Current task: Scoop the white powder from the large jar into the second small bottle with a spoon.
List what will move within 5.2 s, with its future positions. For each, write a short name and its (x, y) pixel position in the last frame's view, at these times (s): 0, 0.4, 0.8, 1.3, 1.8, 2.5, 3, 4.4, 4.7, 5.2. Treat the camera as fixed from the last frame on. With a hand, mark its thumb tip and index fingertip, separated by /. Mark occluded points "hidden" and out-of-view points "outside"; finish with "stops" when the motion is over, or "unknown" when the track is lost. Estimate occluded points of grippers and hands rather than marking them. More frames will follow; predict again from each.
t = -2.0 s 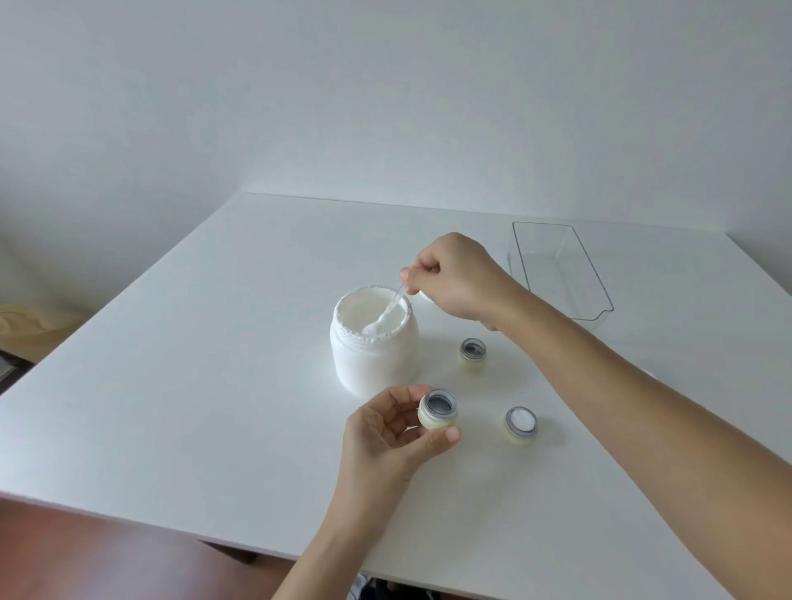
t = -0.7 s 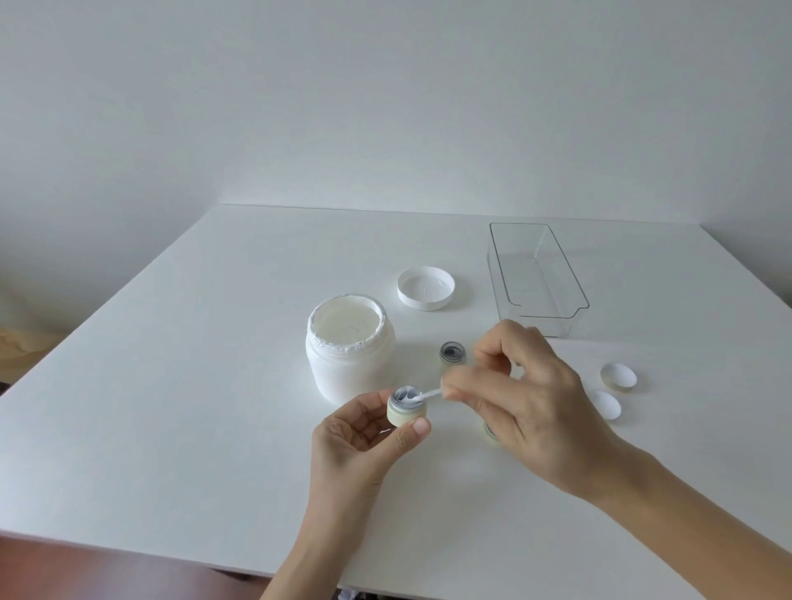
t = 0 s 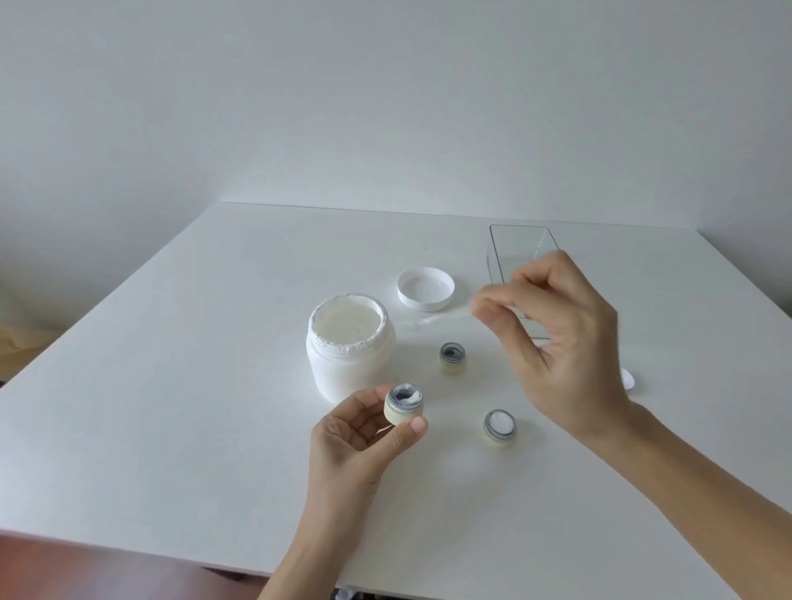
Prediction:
white plastic spoon: (445, 318) (357, 320) (367, 320) (390, 298) (429, 364) (437, 364) (437, 399) (362, 324) (370, 307) (402, 301)
left hand: (424, 428)/(408, 397) (431, 432)/(414, 395) (427, 431)/(412, 395) (425, 426)/(406, 392) (419, 423)/(400, 386) (423, 429)/(407, 395) (421, 424)/(407, 393) (420, 413)/(401, 393) (414, 409)/(394, 392) (419, 415)/(391, 386)
right hand: (485, 291)/(481, 299) (347, 287)/(365, 301) (377, 283)/(393, 306) (412, 277)/(407, 297) (447, 333)/(451, 363) (465, 325)/(463, 347) (471, 380)/(462, 383) (352, 289)/(378, 310) (392, 276)/(395, 304) (424, 283)/(423, 306)

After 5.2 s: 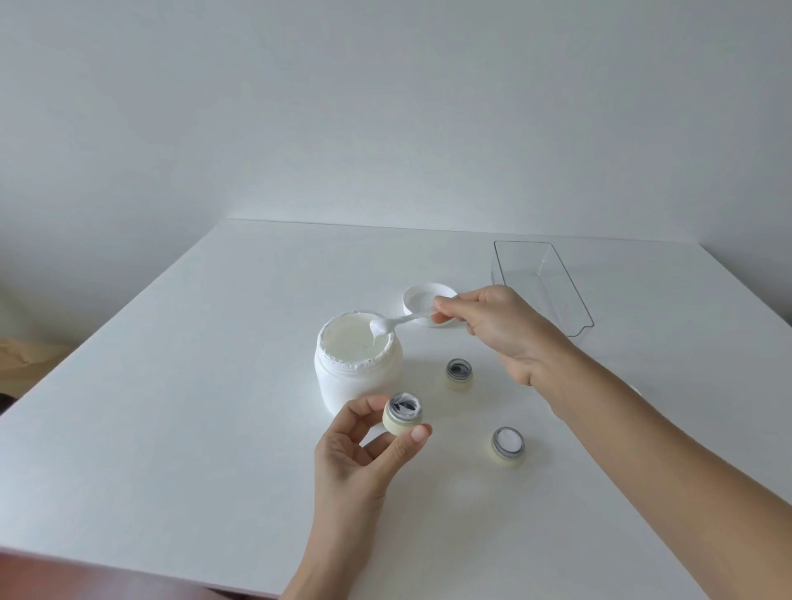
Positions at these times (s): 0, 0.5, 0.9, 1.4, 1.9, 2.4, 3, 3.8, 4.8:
white plastic spoon: (408, 318) (437, 385) (455, 371) (449, 409) (481, 375) (379, 337) (382, 333) (426, 355) (441, 374)
left hand: (427, 433)/(399, 404) (425, 437)/(400, 405) (426, 433)/(404, 409) (427, 431)/(414, 409) (422, 429)/(405, 410) (431, 431)/(414, 405) (432, 438)/(408, 406) (414, 426)/(399, 393) (401, 418)/(405, 403)
right hand: (430, 300)/(429, 323) (463, 354)/(462, 384) (489, 342)/(482, 362) (484, 400)/(478, 392) (530, 358)/(519, 360) (378, 307)/(384, 315) (399, 294)/(409, 322) (447, 334)/(455, 361) (480, 354)/(470, 362)

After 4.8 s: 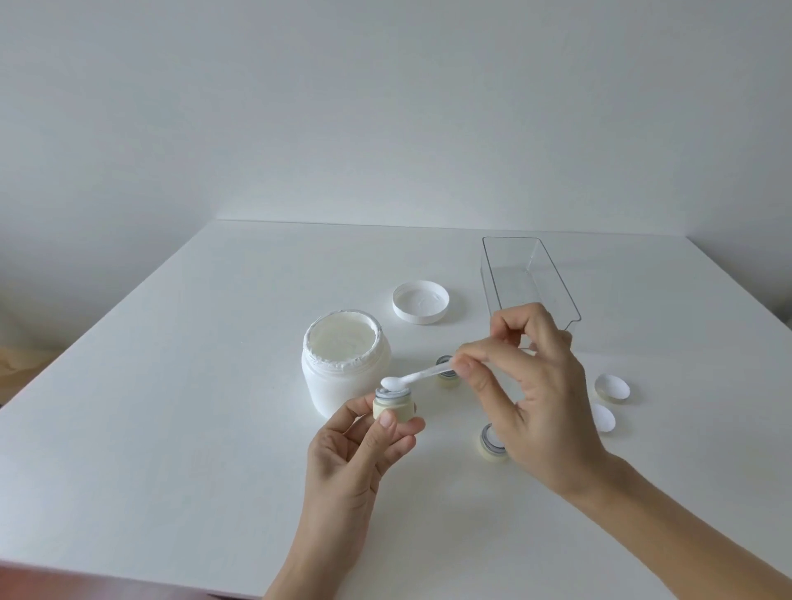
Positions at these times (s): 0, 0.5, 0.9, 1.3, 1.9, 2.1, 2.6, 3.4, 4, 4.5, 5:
white plastic spoon: (427, 372) (436, 391) (400, 310) (351, 344) (386, 319) (402, 317) (427, 377) (434, 380) (449, 391) (460, 376) (449, 381)
small cream bottle with silver rim: (394, 405) (390, 403) (392, 402) (402, 407) (400, 411) (397, 408) (393, 410) (396, 406) (394, 404) (406, 407) (409, 415)
left hand: (388, 417)/(392, 402) (385, 408)/(391, 401) (388, 416)/(392, 390) (414, 435)/(402, 401) (415, 439)/(401, 404) (412, 435)/(399, 400) (407, 432)/(394, 395) (392, 410)/(409, 407) (396, 410)/(405, 404) (409, 433)/(407, 393) (392, 412)/(427, 414)
right hand: (465, 352)/(456, 359) (488, 376)/(479, 374) (429, 299)/(428, 303) (335, 311)/(355, 324) (413, 294)/(409, 320) (425, 302)/(425, 326) (450, 346)/(450, 376) (478, 360)/(467, 363) (508, 373)/(495, 368) (504, 355)/(486, 372) (487, 357)/(476, 378)

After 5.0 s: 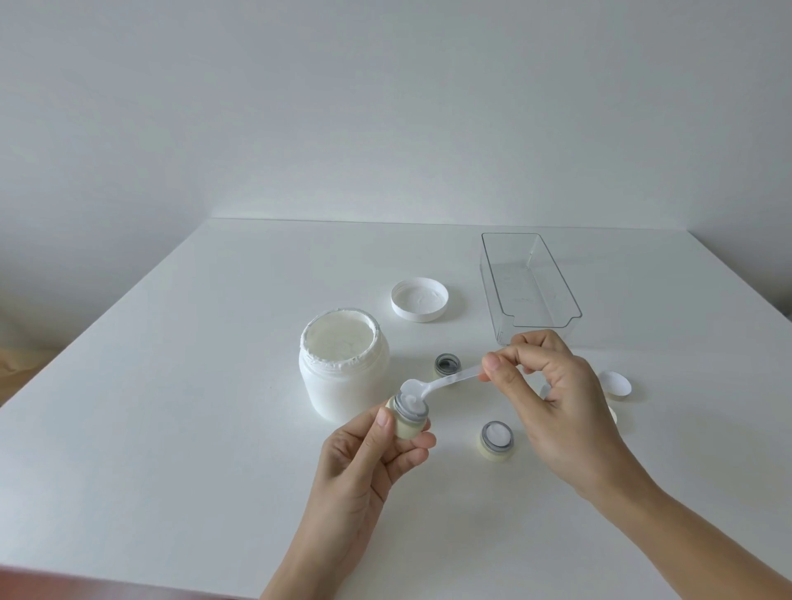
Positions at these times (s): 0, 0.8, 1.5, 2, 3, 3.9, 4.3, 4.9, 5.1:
white plastic spoon: (447, 380) (458, 385) (441, 362) (433, 414) (453, 382) (457, 379) (457, 374) (447, 392) (450, 384)
left hand: (389, 412)/(426, 413) (382, 398)/(416, 415) (405, 426)/(404, 389) (412, 432)/(395, 395) (409, 431)/(407, 394) (398, 411)/(429, 412) (394, 409)/(427, 421) (393, 409)/(426, 410) (396, 409)/(426, 408)
right hand: (485, 354)/(475, 377) (498, 362)/(485, 392) (496, 344)/(479, 349) (474, 411)/(472, 395) (498, 358)/(486, 384) (501, 354)/(490, 380) (504, 355)/(488, 374) (491, 363)/(477, 387) (491, 350)/(482, 381)

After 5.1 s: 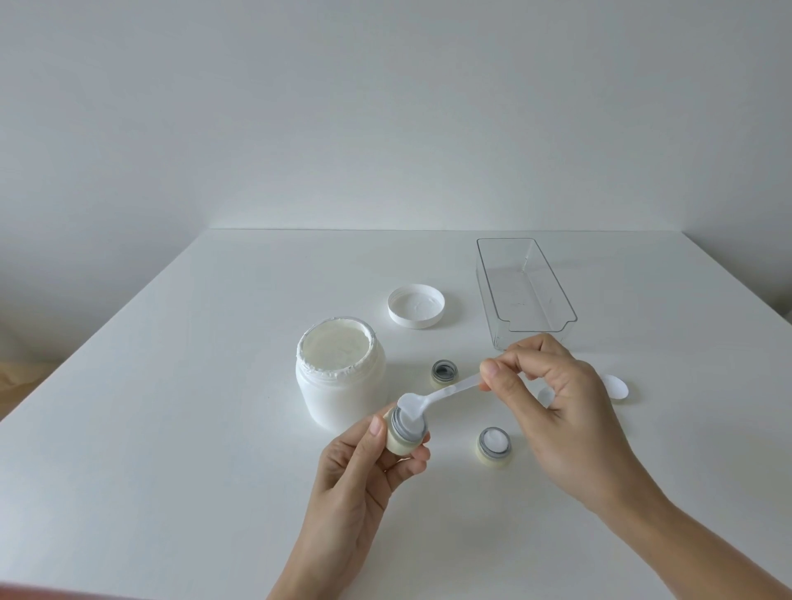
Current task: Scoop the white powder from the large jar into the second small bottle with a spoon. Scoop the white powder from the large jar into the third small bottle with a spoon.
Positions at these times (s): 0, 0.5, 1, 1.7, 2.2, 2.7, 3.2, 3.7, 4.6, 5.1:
white plastic spoon: (445, 392) (466, 394) (456, 400) (488, 350) (489, 418) (484, 422) (499, 399) (540, 389) (510, 345) (341, 334)
small cream bottle with silver rim: (406, 430) (400, 420) (396, 425) (418, 431) (444, 454) (442, 453) (440, 451) (459, 453) stops
small cream bottle with silver rim: (443, 374) (443, 374) (443, 374) (443, 374) (443, 374) (443, 374) (443, 374) (443, 374) (430, 405) (393, 442)
left hand: (392, 418)/(423, 416) (388, 416)/(409, 397) (373, 410)/(418, 412) (418, 441)/(426, 423) (454, 489)/(427, 438) (451, 485)/(426, 438) (449, 486)/(426, 436) (472, 477)/(452, 432) (446, 416)/(423, 343) (419, 458)/(374, 416)
right hand: (485, 357)/(477, 389) (504, 363)/(499, 392) (493, 367)/(487, 393) (530, 336)/(516, 360) (536, 391)/(526, 421) (515, 388)/(512, 414) (547, 370)/(534, 394) (598, 373)/(574, 395) (570, 334)/(546, 350) (333, 309)/(355, 316)

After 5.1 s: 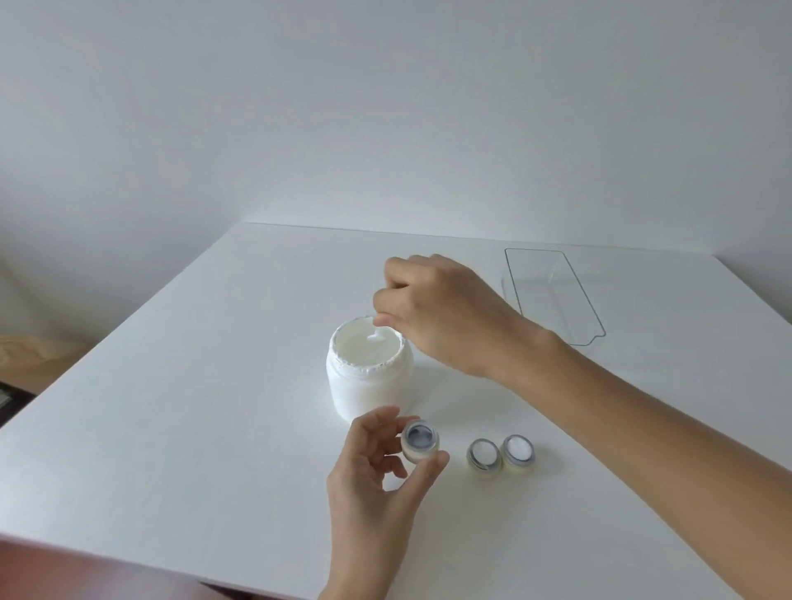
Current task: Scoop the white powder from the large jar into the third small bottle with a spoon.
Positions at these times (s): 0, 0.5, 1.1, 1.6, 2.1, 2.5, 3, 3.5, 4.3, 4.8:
white plastic spoon: (377, 332) (392, 340) (399, 321) (456, 377) (445, 408) (465, 424) (458, 336) (364, 332) (409, 316) (447, 392)
small cream bottle with silver rim: (420, 442) (419, 441) (415, 434) (418, 428) (421, 429) (422, 430) (420, 429) (420, 429) (409, 423) (407, 424)
left hand: (446, 459)/(403, 414) (449, 467)/(421, 430) (444, 460)/(412, 425) (445, 452)/(416, 416) (444, 450)/(420, 419) (451, 452)/(426, 420) (445, 451)/(419, 419) (446, 453)/(419, 421) (437, 446)/(409, 413) (435, 452)/(401, 416)
right hand: (372, 306)/(391, 315) (382, 311)/(407, 321) (419, 288)/(421, 313) (479, 339)/(484, 372) (466, 381)/(473, 397) (523, 396)/(496, 409) (506, 316)/(500, 332) (365, 302)/(373, 316) (435, 295)/(430, 317) (470, 359)/(475, 391)

